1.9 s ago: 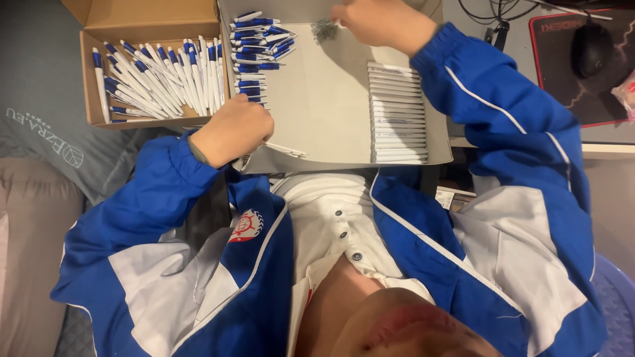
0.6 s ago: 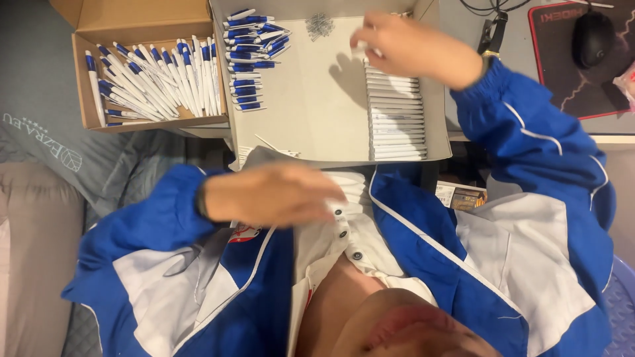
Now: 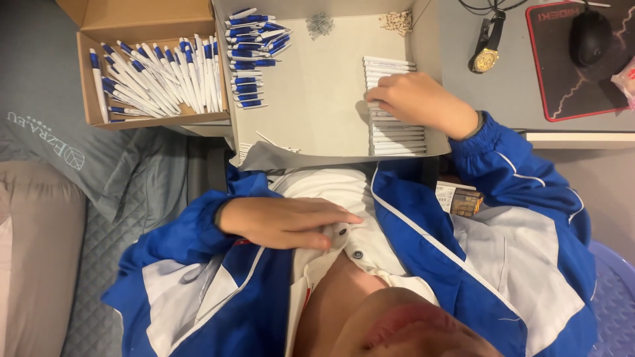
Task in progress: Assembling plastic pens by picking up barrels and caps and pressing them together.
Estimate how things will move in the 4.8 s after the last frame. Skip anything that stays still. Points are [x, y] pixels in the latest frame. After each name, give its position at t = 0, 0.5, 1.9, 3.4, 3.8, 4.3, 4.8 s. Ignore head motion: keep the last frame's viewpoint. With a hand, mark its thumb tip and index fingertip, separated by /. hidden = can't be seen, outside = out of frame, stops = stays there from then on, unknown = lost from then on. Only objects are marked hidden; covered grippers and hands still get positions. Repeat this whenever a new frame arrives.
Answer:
white pen barrel: hidden hidden hidden [160, 57] [201, 95] [332, 92] [324, 94]
blue and white pen cap: hidden hidden hidden [192, 43] [218, 60] [249, 82] [279, 102]
left hand: [324, 244]/[354, 226] [193, 77]/[187, 64] [215, 101]/[207, 102] [158, 62]/[159, 53] [182, 67]/[199, 65] [305, 95]/[321, 87] [289, 104]/[306, 92]
right hand: [380, 104]/[370, 100] [382, 112]/[373, 108] [388, 137]/[385, 134] [381, 131]/[380, 130] [378, 118]/[374, 120] [376, 114]/[366, 104] [373, 119]/[365, 104]

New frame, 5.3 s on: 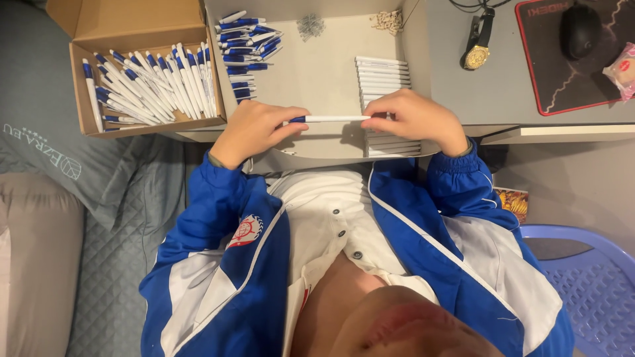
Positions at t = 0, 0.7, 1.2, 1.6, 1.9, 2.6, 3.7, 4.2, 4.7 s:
left hand: [302, 124]/[311, 112] [295, 119]/[296, 111] [297, 119]/[300, 112] [298, 125]/[300, 113] [299, 126]/[301, 112] [302, 126]/[302, 119] [299, 121]/[306, 116] stops
right hand: [365, 121]/[363, 123] [365, 109]/[373, 124] [366, 113]/[372, 123] [364, 114]/[376, 129] [364, 111]/[377, 132] [367, 108]/[385, 125] [365, 107]/[391, 121] stops

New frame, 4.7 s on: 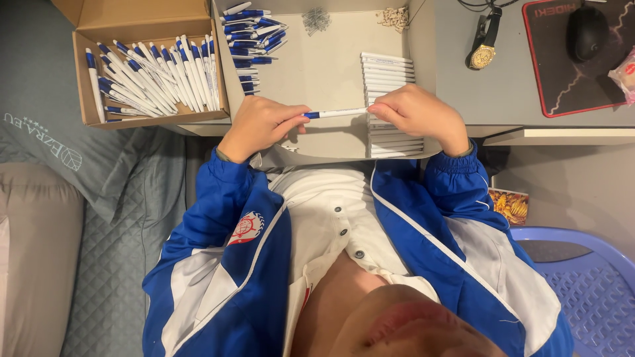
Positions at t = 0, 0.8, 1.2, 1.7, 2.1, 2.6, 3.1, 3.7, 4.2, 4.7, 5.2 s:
right hand: [369, 104]/[398, 117] [369, 103]/[397, 116] [370, 103]/[396, 117] [371, 101]/[395, 116] [369, 99]/[381, 117] [367, 105]/[378, 125] [370, 106]/[390, 123] [372, 109]/[366, 116] [369, 107]/[380, 124] [370, 107]/[374, 120] [368, 109]/[377, 119]

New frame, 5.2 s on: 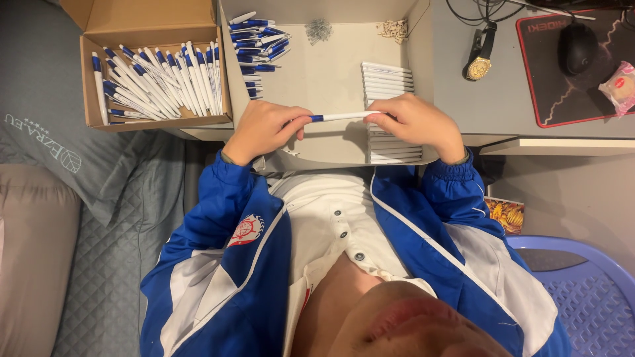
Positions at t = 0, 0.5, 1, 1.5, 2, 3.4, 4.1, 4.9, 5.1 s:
left hand: [306, 115]/[313, 122] [306, 117]/[308, 127] [308, 127]/[312, 110] [308, 126]/[312, 118] [307, 123]/[311, 122] [310, 125]/[313, 117] [307, 120]/[310, 124] [308, 114]/[299, 133] [309, 112]/[297, 134]
right hand: [368, 114]/[376, 124] [372, 117]/[369, 111] [371, 112]/[373, 115] [370, 110]/[377, 125] [370, 114]/[372, 119] [372, 111]/[372, 119] [371, 116]/[370, 118] stops

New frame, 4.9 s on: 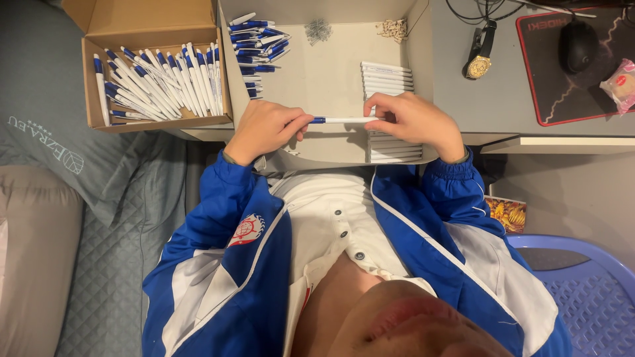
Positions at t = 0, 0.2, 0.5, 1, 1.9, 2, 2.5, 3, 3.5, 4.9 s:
left hand: [308, 114]/[300, 133] [309, 112]/[298, 134] [315, 122]/[314, 112] [313, 123]/[317, 116] [314, 116]/[316, 115] [316, 123]/[317, 107] [311, 121]/[312, 117] stops
right hand: [369, 125]/[369, 115] [367, 123]/[367, 117] [369, 114]/[367, 118] [376, 112]/[385, 128] [373, 114]/[371, 119] [373, 113]/[372, 120] [372, 113]/[375, 125] [372, 117]/[368, 120] stops

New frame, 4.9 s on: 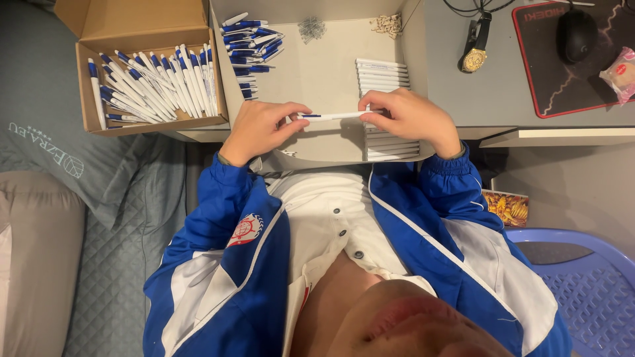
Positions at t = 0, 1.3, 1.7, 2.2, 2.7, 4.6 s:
white pen barrel: [347, 115] [348, 113] [351, 108] [354, 96] [355, 96] [352, 106]
blue and white pen cap: [309, 117] [311, 116] [306, 110] [285, 89] [295, 50] hidden
left hand: [304, 119]/[306, 114] [302, 113]/[301, 126] [299, 107]/[296, 123] [282, 91]/[287, 85] [286, 51]/[290, 44] [293, 22]/[280, 29]

